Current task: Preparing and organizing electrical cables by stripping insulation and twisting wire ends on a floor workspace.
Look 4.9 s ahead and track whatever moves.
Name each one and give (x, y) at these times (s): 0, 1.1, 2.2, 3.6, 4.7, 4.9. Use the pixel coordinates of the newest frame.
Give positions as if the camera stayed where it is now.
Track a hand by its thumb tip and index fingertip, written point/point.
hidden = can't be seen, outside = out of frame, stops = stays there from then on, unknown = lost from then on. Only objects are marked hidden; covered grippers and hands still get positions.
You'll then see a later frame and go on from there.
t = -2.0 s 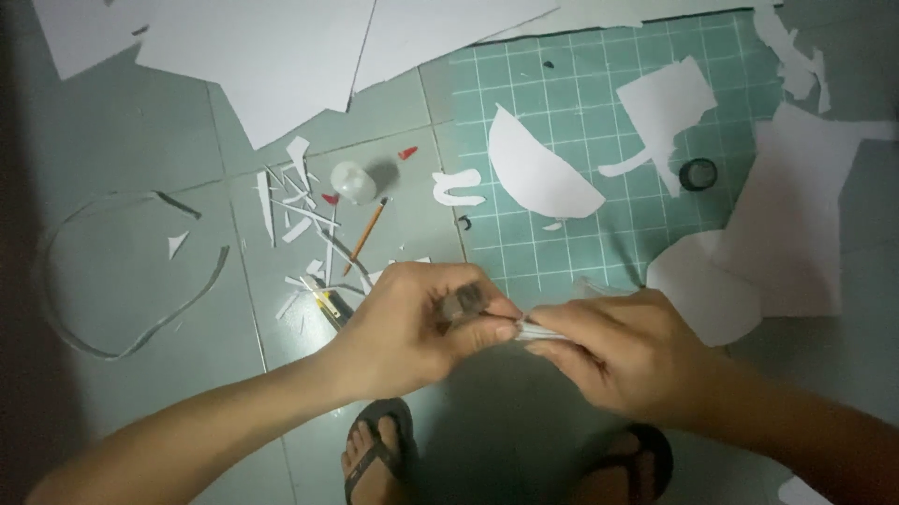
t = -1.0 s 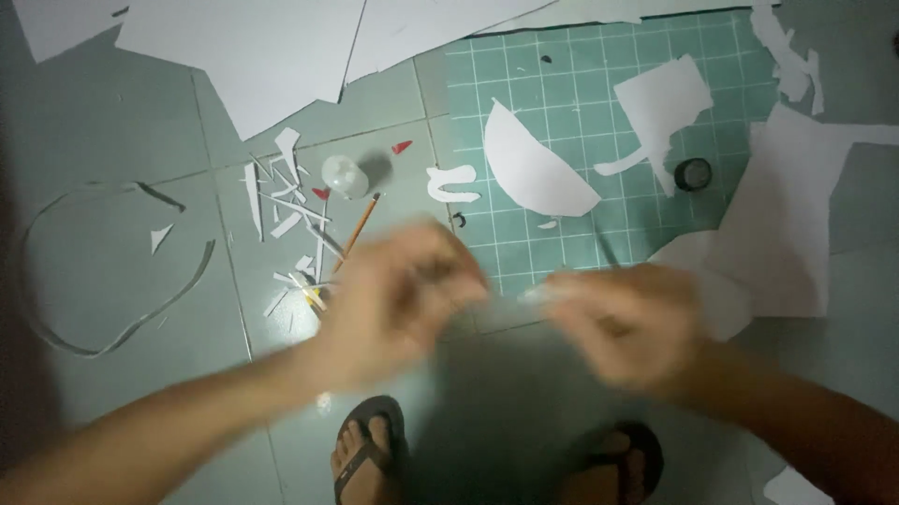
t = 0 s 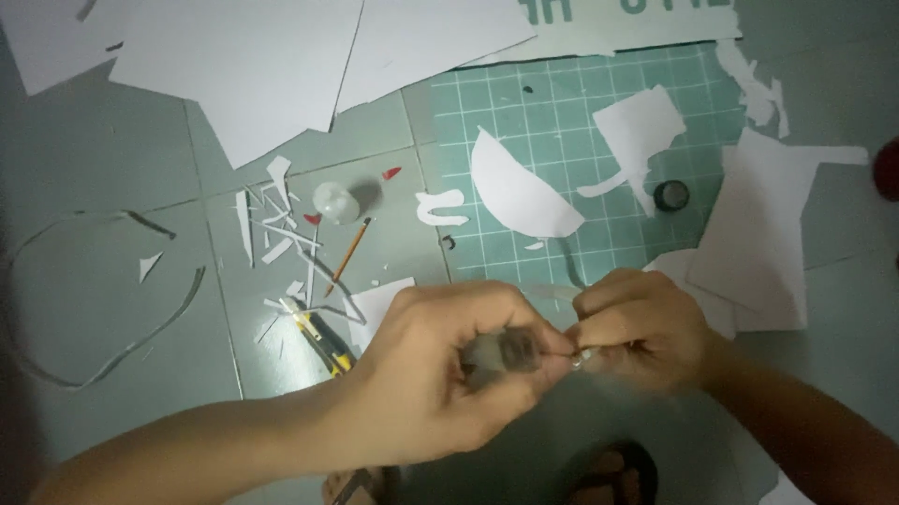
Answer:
short white cord with clear socket and inline switch: (499, 351) (492, 323) (486, 365) (505, 347) (520, 356) (519, 357)
white flat cable with stripped wire ends: (583, 358) (557, 319) (554, 346) (552, 343) (554, 353) (547, 352)
left hand: (550, 375)/(551, 358) (493, 336)/(504, 326) (470, 357)/(524, 339) (498, 362)/(504, 329) (507, 365)/(519, 338) (499, 369)/(513, 343)
right hand: (578, 369)/(570, 355) (549, 333)/(544, 305) (540, 375)/(538, 353) (567, 354)/(595, 380) (555, 360)/(588, 389) (554, 362)/(581, 383)

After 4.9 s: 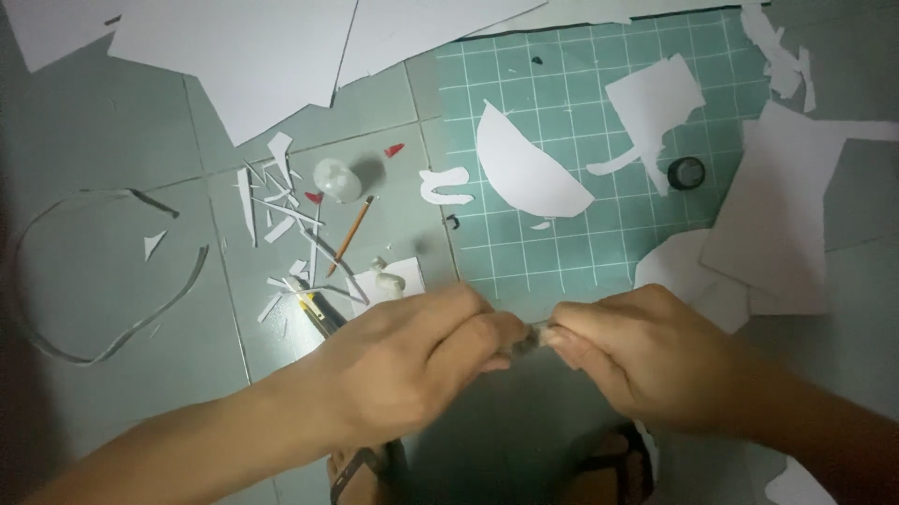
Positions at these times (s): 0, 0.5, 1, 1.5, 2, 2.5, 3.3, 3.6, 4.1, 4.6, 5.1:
short white cord with clear socket and inline switch: (520, 341) (516, 338) (521, 336) (511, 335) (514, 333) (521, 337) (514, 321) (510, 324) (497, 314) (473, 317) (481, 369)
white flat cable with stripped wire ends: (551, 335) (547, 338) (548, 336) (542, 334) (558, 330) (556, 335) (540, 321) (536, 321) (532, 312) (572, 356) (557, 411)
left hand: (500, 353)/(514, 326) (503, 348)/(506, 324) (503, 347)/(507, 325) (499, 344)/(505, 321) (496, 321)/(498, 332) (502, 332)/(504, 330) (499, 317)/(503, 318) (499, 320)/(505, 317) (486, 332)/(500, 299) (478, 346)/(498, 311) (480, 385)/(493, 367)
right hand: (558, 346)/(585, 368) (550, 344)/(586, 380) (555, 340)/(579, 379) (554, 340)/(571, 377) (570, 344)/(600, 382) (572, 351)/(592, 378) (548, 332)/(563, 356) (540, 330)/(560, 355) (530, 323)/(522, 321) (575, 383)/(572, 378) (565, 445)/(573, 432)

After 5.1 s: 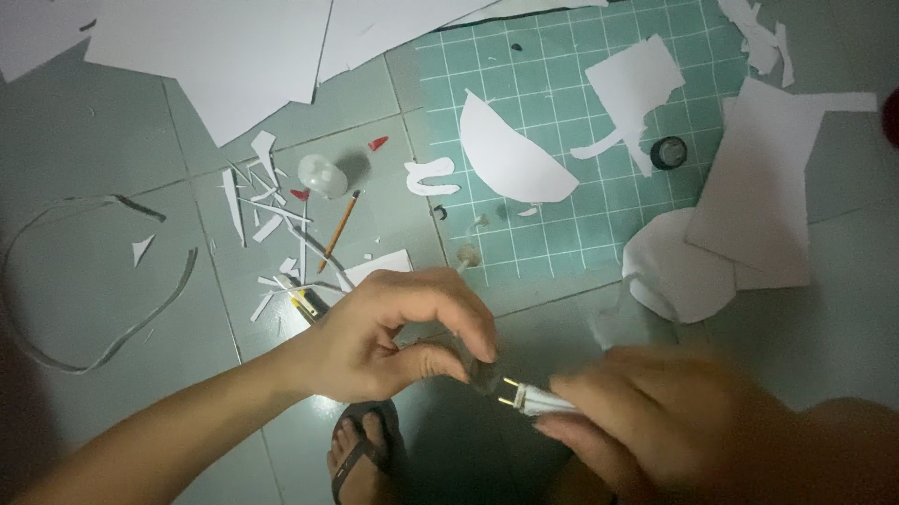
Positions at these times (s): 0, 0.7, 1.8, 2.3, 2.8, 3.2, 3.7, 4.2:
short white cord with clear socket and inline switch: (466, 362) (457, 338) (368, 283) (228, 258) (196, 252) (185, 258) (183, 276) (193, 275)
white flat cable with stripped wire ends: (545, 401) (562, 386) (526, 282) (495, 239) (497, 234) (514, 238) (531, 222) (535, 223)
left hand: (467, 378)/(478, 360) (459, 369)/(484, 326) (440, 283)/(430, 260) (32, 107)/(82, 121) (277, 271)/(280, 271) (289, 285)/(279, 286) (292, 310)/(296, 303) (303, 305)/(298, 290)
right hand: (553, 434)/(561, 422) (575, 426)/(575, 383) (487, 289)/(503, 265) (492, 240)/(489, 231) (504, 231)/(506, 219) (506, 249)/(512, 223) (503, 229)/(550, 230) (505, 226)/(546, 231)

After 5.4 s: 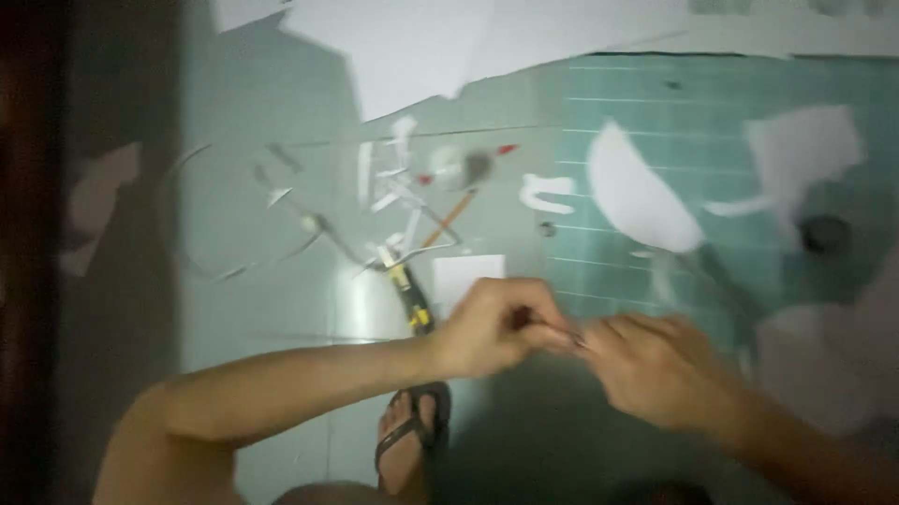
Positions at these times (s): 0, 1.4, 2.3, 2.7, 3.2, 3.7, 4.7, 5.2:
short white cord with clear socket and inline switch: (315, 224) (315, 224) (315, 224) (325, 212) (325, 243) (443, 266) (510, 336) (518, 347)
white flat cable with stripped wire ends: (657, 281) (546, 248) (658, 331) (622, 314) (624, 276) (639, 296) (655, 441) (678, 462)
long grey looped cable: (183, 252) (199, 315) (210, 291) (251, 308) stops
left hand: (557, 342)/(552, 340) (335, 277)/(355, 272) (333, 356)/(345, 343) (368, 244)/(369, 215) (340, 253)/(357, 249) (469, 319)/(501, 285) (537, 371)/(543, 372) (546, 374)/(569, 375)
right hand: (582, 352)/(600, 355) (544, 262)/(549, 261) (655, 358)/(657, 337) (597, 323)/(602, 311) (611, 318)/(604, 289) (598, 365)/(599, 328) (542, 404)/(546, 373) (556, 410)/(561, 386)

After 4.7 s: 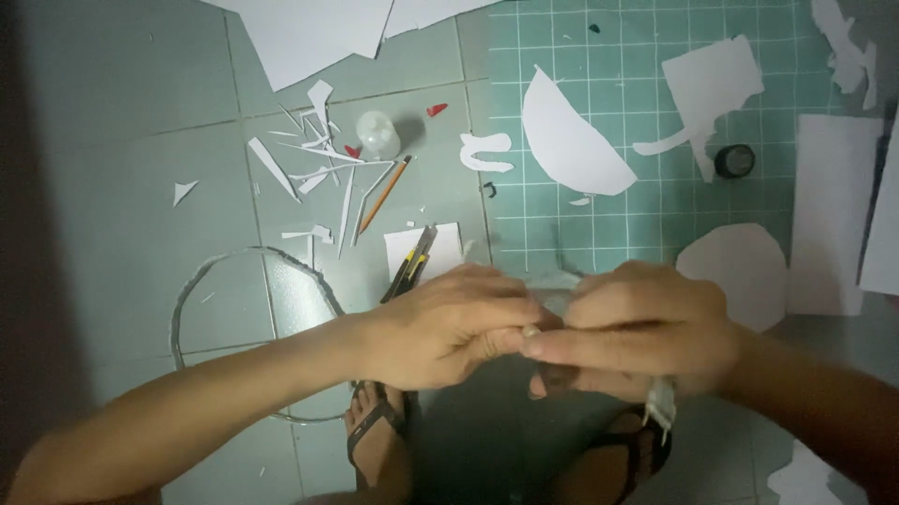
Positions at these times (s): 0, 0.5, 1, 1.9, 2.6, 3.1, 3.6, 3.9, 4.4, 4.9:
short white cord with clear socket and inline switch: (531, 332) (538, 339) (545, 339) (358, 287) (332, 303) (516, 359) (347, 323) (488, 406) (308, 238) (216, 199)
white flat cable with stripped wire ends: (657, 397) (684, 415) (717, 334) (756, 367) (637, 275) (743, 337) (572, 352) (584, 396) (540, 215) (535, 129)
left hand: (526, 345)/(529, 344) (537, 347)/(558, 343) (538, 358)/(542, 328) (536, 332)/(537, 336) (522, 346)/(538, 346) (524, 367)/(516, 361) (489, 354)/(474, 360) (483, 400)/(475, 388) (321, 237)/(316, 238) (289, 172)/(234, 139)
right hand: (532, 378)/(536, 346) (548, 380)/(552, 357) (599, 349)/(591, 304) (611, 345)/(628, 345) (598, 366)/(609, 341) (605, 369)/(623, 343) (541, 352)/(572, 335) (539, 404)/(594, 388) (517, 105)/(525, 109) (492, 36)/(518, 3)

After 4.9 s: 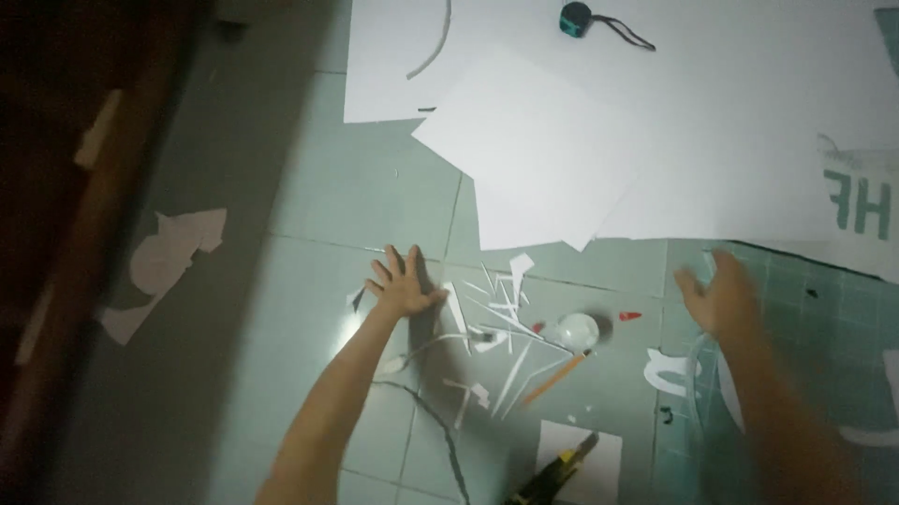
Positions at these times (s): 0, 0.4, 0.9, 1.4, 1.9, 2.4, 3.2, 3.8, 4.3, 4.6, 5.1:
short white cord with clear socket and inline switch: (400, 361) (400, 361) (400, 361) (400, 361) (400, 361) (400, 361) (447, 326) (603, 346) stops
white flat cable with stripped wire ends: (700, 365) (656, 289) (606, 249) (603, 243) (691, 299) (682, 481) (754, 498) outside (713, 487) outside outside
long grey looped cable: (428, 410) (428, 410) (428, 410) (428, 410) (428, 410) (428, 410) (428, 410) (428, 410) (428, 410) (428, 410) (342, 421)
left hand: (447, 296)/(412, 250) (446, 310)/(411, 245) (443, 314)/(417, 255) (448, 328)/(418, 268) (429, 292)/(402, 233) (405, 253)/(386, 226) (481, 341)/(488, 331) (673, 434)/(675, 428) (549, 348)/(546, 350) (434, 361)/(431, 363) (522, 353)/(517, 344)
right hand: (685, 272)/(716, 254) (656, 223)/(660, 223) (573, 220)/(603, 224) (577, 227)/(596, 220) (632, 249)/(642, 242) (668, 316)/(677, 321) (729, 350)/(720, 339) (664, 433)/(656, 436) (675, 397)/(668, 393) (685, 367)/(703, 323) (646, 429)/(651, 402)

